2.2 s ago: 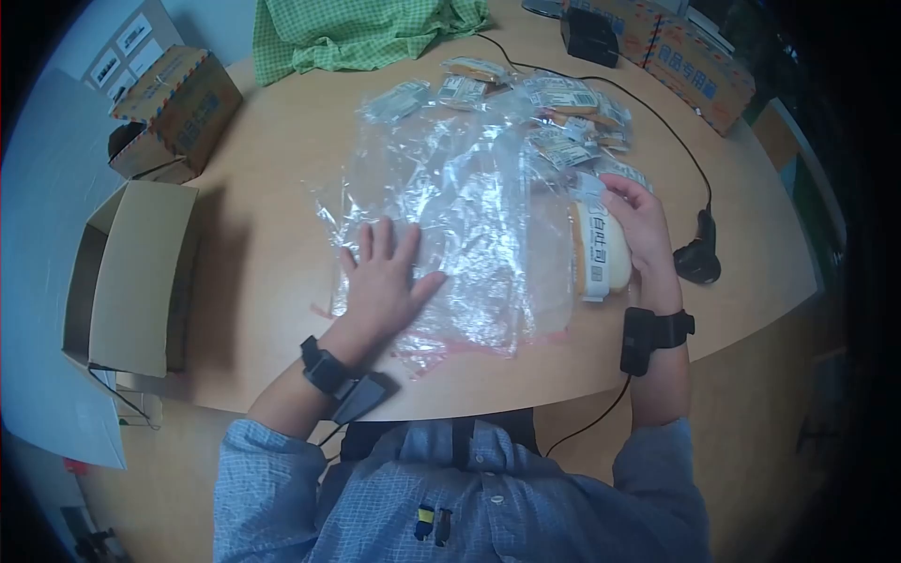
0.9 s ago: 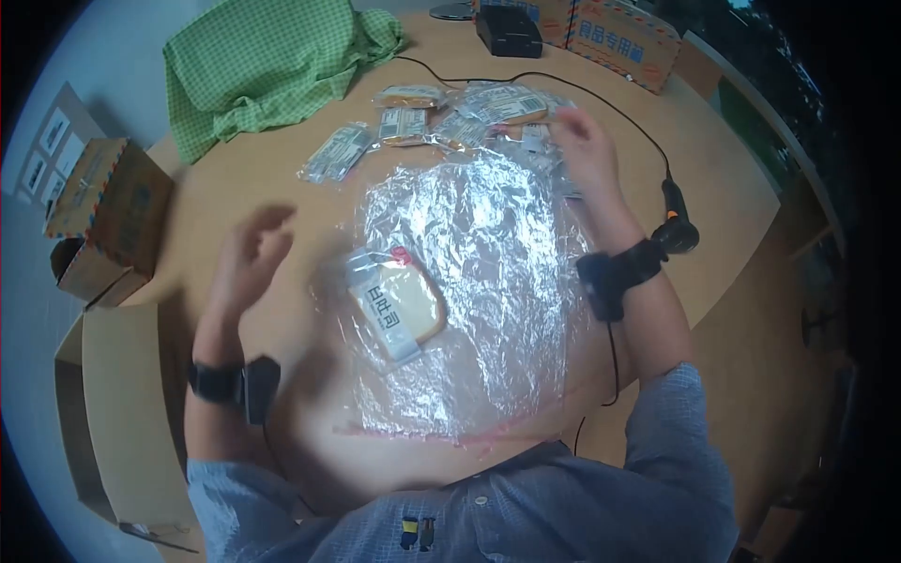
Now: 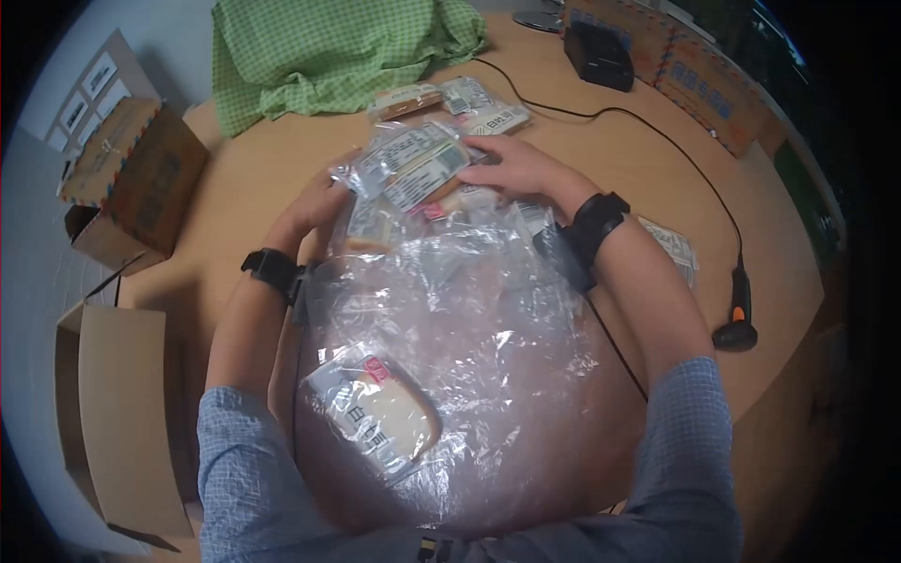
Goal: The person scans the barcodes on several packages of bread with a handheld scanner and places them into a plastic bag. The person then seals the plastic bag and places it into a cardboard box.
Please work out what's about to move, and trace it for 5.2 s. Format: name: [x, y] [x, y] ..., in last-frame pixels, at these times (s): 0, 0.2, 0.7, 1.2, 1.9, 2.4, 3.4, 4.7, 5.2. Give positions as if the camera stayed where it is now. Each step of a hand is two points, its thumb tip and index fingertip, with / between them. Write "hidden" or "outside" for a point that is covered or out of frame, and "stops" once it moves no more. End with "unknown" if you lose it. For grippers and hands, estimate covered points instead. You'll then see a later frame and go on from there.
clear plastic bag with red strip: [458, 359] [425, 373] [419, 390] [579, 373] [481, 403] [556, 416] [583, 403] [634, 337] [632, 321]
second clear plastic bag with red strip: [487, 463] [487, 463] [487, 463] [487, 463] [414, 432] [455, 429] [450, 421] [551, 277] [538, 306]
wrapped bread slice: [377, 411] [377, 411] [377, 411] [509, 430] [447, 464] [530, 456] [542, 443] [591, 321] [590, 340]
wrapped bread slice: [496, 121] [496, 121] [496, 121] [496, 121] [496, 121] [496, 121] [496, 121] [493, 145] [417, 287]
wrapped bread slice: [670, 249] [670, 249] [670, 249] [670, 249] [670, 249] [670, 249] [535, 231] [400, 405] [400, 405]
wrapped bread slice: [405, 101] [405, 101] [405, 101] [405, 101] [405, 101] [405, 101] [405, 101] [397, 106] [340, 178]
wrapped bread slice: hidden hidden hidden [387, 293] [373, 314] [364, 329] hidden hidden hidden
wrapped bread slice: hidden hidden [461, 274] [461, 274] [480, 246] [433, 255] hidden hidden hidden
wrapped bread slice: [415, 166] [343, 198] [380, 187] [374, 183] [357, 190] [321, 197] [256, 213] stops
wrapped bread slice: hidden hidden hidden [278, 235] [293, 236] [258, 251] [231, 292] stops
wrapped bread slice: hidden hidden [411, 223] [390, 224] [352, 232] [299, 266] [213, 330] stops
left hand: [364, 175]/[369, 151] [288, 200]/[298, 187] [383, 216]/[385, 160] [362, 271]/[373, 218] [449, 251]/[467, 216] [385, 267]/[401, 242] [502, 277]/[521, 246] [491, 168]/[476, 127] [400, 283]/[382, 248]
right hand: [460, 171]/[464, 142] [399, 197]/[407, 155] [449, 380]/[429, 303] [622, 376]/[621, 325] [530, 375]/[512, 327] [595, 381]/[588, 341] [619, 364]/[615, 343] [671, 310]/[672, 290] [665, 309]/[662, 287]

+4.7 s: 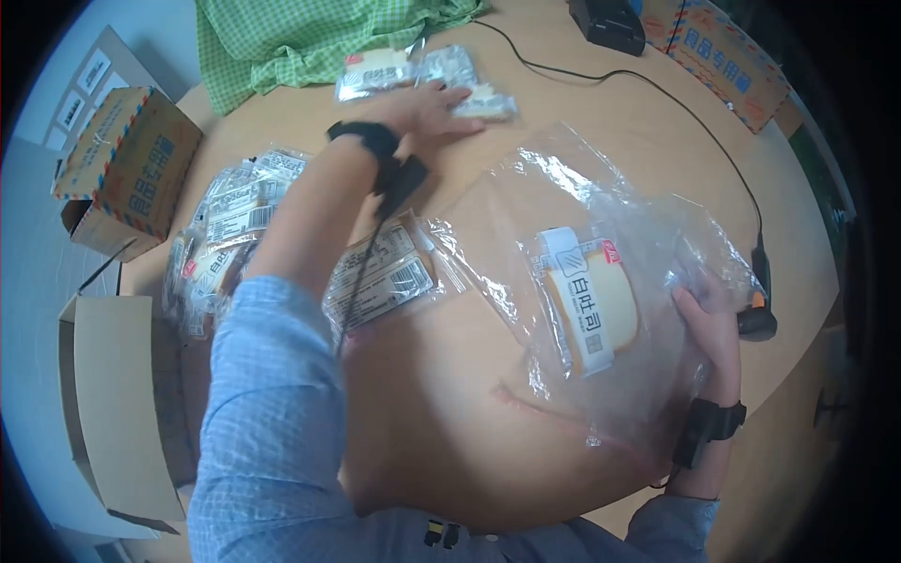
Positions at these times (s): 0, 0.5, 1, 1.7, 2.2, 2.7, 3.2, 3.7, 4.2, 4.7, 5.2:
clear plastic bag with red strip: [641, 317] [639, 308] [652, 247] [605, 309] [657, 276] [664, 324] [641, 288] [655, 275] [713, 314] [540, 240] [607, 281]
second clear plastic bag with red strip: [542, 246] [527, 276] [582, 241] [521, 286] [543, 305] [571, 383] [565, 391] stops
wrapped bread slice: [588, 298] [587, 313] [624, 250] [546, 311] [586, 240] [557, 295] [559, 290] [518, 339] [267, 251] [264, 337] [264, 337]
wrapped bread slice: [483, 106] [393, 259] [477, 248] [419, 297] [408, 359] [380, 416] [380, 416] [380, 416] [380, 416] [395, 336] [377, 312]
wrapped bread slice: [377, 70] [305, 146] [294, 191] [291, 243] stops
left hand: [479, 130]/[463, 87] [369, 254]/[356, 217] [364, 263]/[348, 212] [415, 355]/[421, 285] [402, 347]/[408, 313] [523, 295]/[514, 254] [575, 345]/[576, 287] [519, 387]/[506, 319] [280, 377]/[279, 353] [412, 403]/[396, 349] [416, 385]/[406, 338]
right hand: [681, 290]/[683, 267] [674, 288]/[671, 263] [699, 270]/[700, 251] [642, 264]/[643, 236] [693, 263]/[695, 247] [698, 313]/[700, 277] [673, 264]/[660, 222] [695, 244]/[682, 203] [773, 301]/[766, 233] [597, 211]/[641, 115] [657, 354]/[684, 328]

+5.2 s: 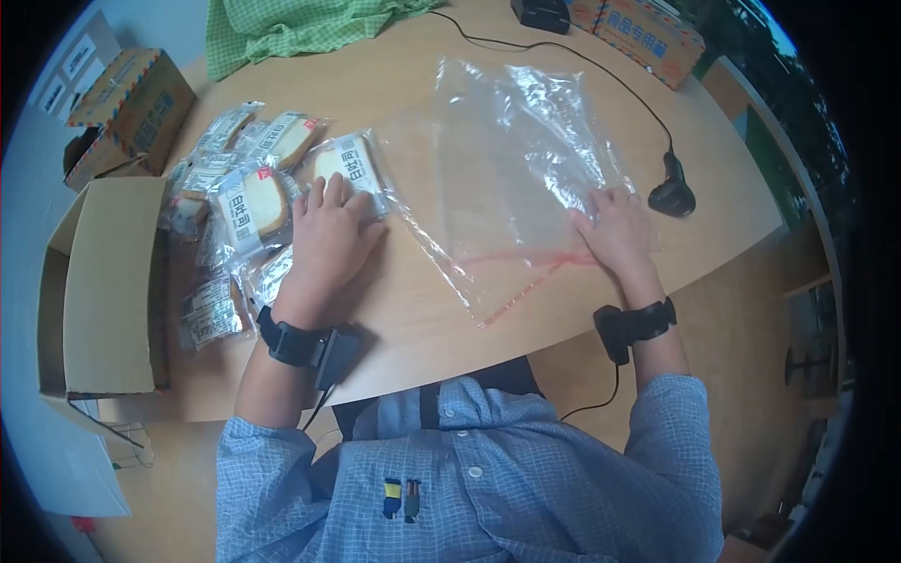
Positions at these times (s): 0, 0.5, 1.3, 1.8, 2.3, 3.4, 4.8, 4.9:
clear plastic bag with red strip: [521, 162] [500, 150] [456, 151] [474, 138] [462, 142] [465, 148] [483, 161] [493, 157]
wrapped bread slice: [348, 172] [341, 173] [341, 173] [341, 173] [338, 165] [459, 193] [483, 146] [477, 141]
left hand: [375, 232]/[368, 194] [446, 239]/[452, 208] [467, 262]/[465, 241] [383, 197]/[379, 179] [358, 187]/[344, 166] [437, 244]/[464, 199] [457, 191]/[482, 146] [445, 164]/[461, 116]
right hand: [574, 214]/[596, 198] [557, 199]/[575, 164] [505, 208]/[495, 162] [501, 221]/[504, 193] [503, 222]/[502, 193] [556, 182]/[558, 139] [544, 228]/[521, 223] [546, 230]/[524, 227]

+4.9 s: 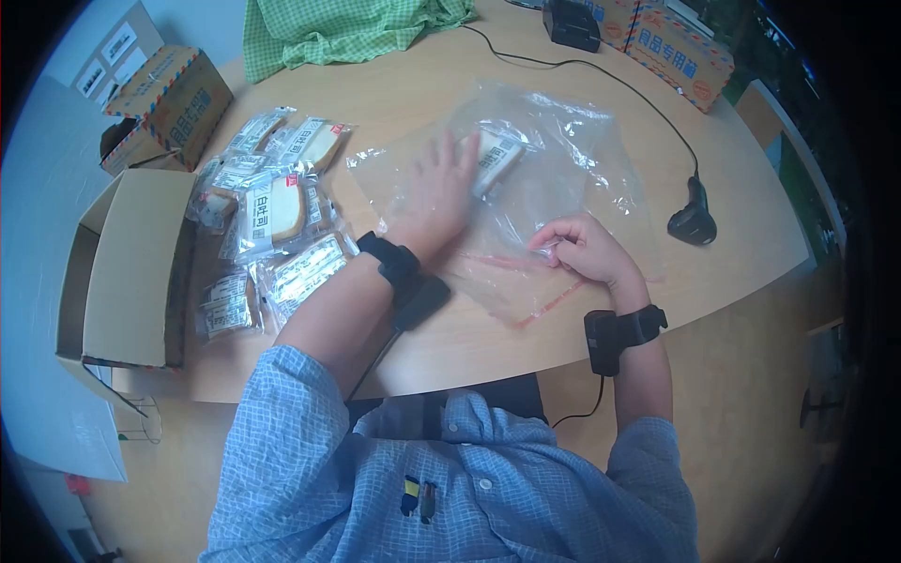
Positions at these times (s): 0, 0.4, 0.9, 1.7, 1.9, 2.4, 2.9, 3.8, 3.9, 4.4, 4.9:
clear plastic bag with red strip: [507, 176] [476, 178] [469, 183] [469, 179] [471, 177] [475, 171] [473, 174] [489, 166] [494, 164] [501, 161] [488, 180]
wrapped bread slice: [273, 213] [273, 213] [273, 213] [303, 187] [463, 280] [478, 247] [476, 250] [519, 165] [521, 157] [529, 129] [529, 129]
wrapped bread slice: [490, 159] [440, 151] [437, 120] stops
wrapped bread slice: hidden hidden hidden [333, 201] [465, 335] [507, 279] [493, 288] [493, 288] [493, 288] [493, 288] [506, 278]
left hand: [460, 180]/[478, 133] [460, 221]/[473, 193] [441, 260]/[451, 229] [279, 237]/[286, 195] [416, 328]/[456, 287] [448, 285]/[485, 257] [432, 286]/[478, 262] [498, 206]/[525, 175] [503, 201]/[527, 166] [528, 204]/[529, 163] [452, 297]/[503, 254]
right hand: [557, 252]/[534, 248] [547, 233]/[531, 220] [543, 236]/[532, 205] [544, 222]/[544, 213] [544, 219]/[546, 219] [542, 220]/[541, 221] [541, 222]/[540, 222] [542, 233]/[540, 230] [542, 233]/[541, 230] stops

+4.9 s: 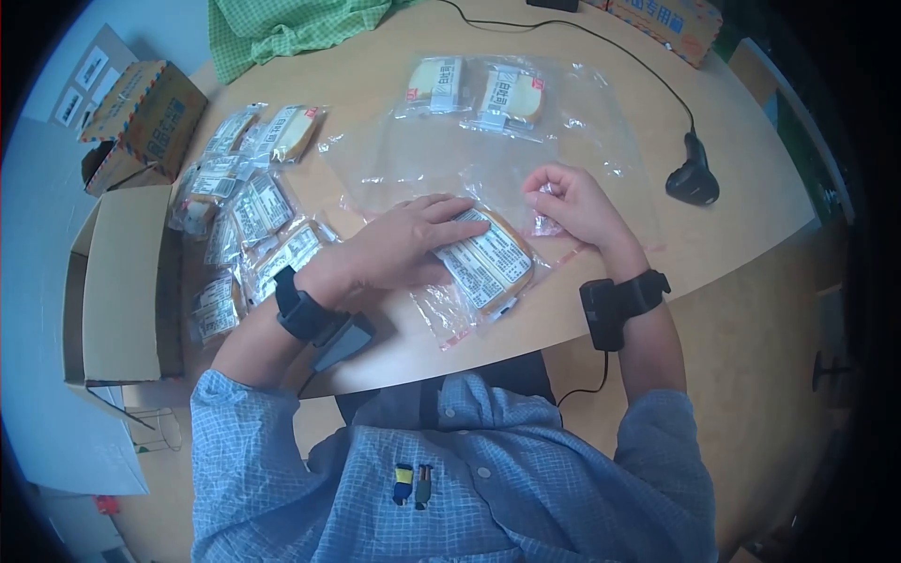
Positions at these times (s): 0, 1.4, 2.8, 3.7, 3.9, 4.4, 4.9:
wrapped bread slice: [486, 258] [435, 94] [426, 87] stops
wrapped bread slice: [286, 260] [286, 260] [292, 269] [478, 225] [448, 196] [492, 184] [511, 110]
left hand: [436, 280]/[486, 229] [402, 118]/[415, 116] [298, 312]/[287, 267] [429, 200]/[445, 197] [408, 168]/[419, 169] [457, 172]/[461, 144] [487, 120]/[480, 102]

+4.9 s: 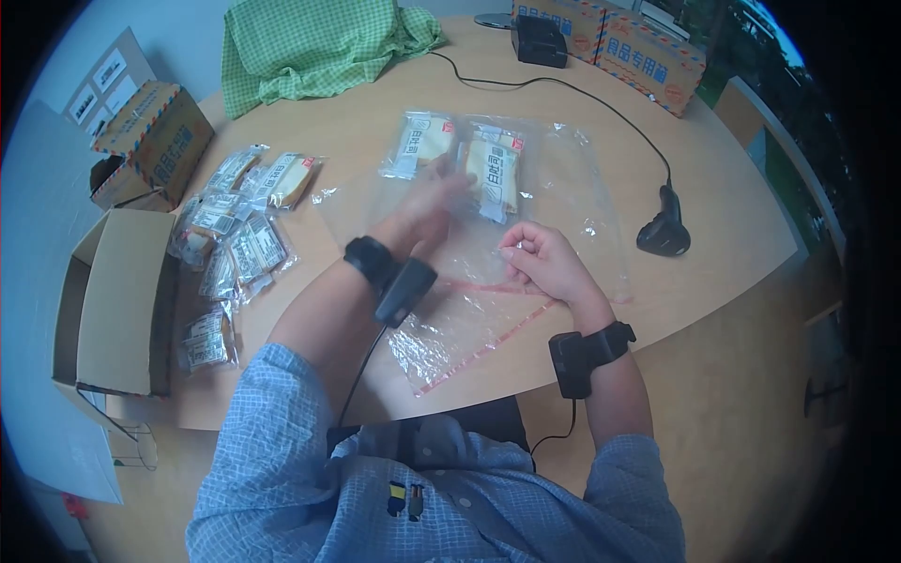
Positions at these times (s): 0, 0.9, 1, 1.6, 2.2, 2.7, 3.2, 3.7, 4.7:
clear plastic bag with red strip: [458, 204] [453, 210] [455, 213] [416, 226] [421, 218] [424, 217] [436, 219] [441, 221] [453, 205]
wrapped bread slice: [491, 172] [483, 150] stops
wrapped bread slice: [256, 249] [256, 249] [256, 249] [256, 248] [339, 331] [423, 292] [398, 236] [396, 172] [419, 138]
left hand: [469, 181]/[465, 163] [484, 194]/[478, 178] [452, 225]/[439, 191] [253, 281]/[242, 247] [271, 309]/[299, 303] [379, 299]/[392, 284] [373, 250]/[387, 250] [389, 193]/[401, 185] [427, 160]/[435, 167]

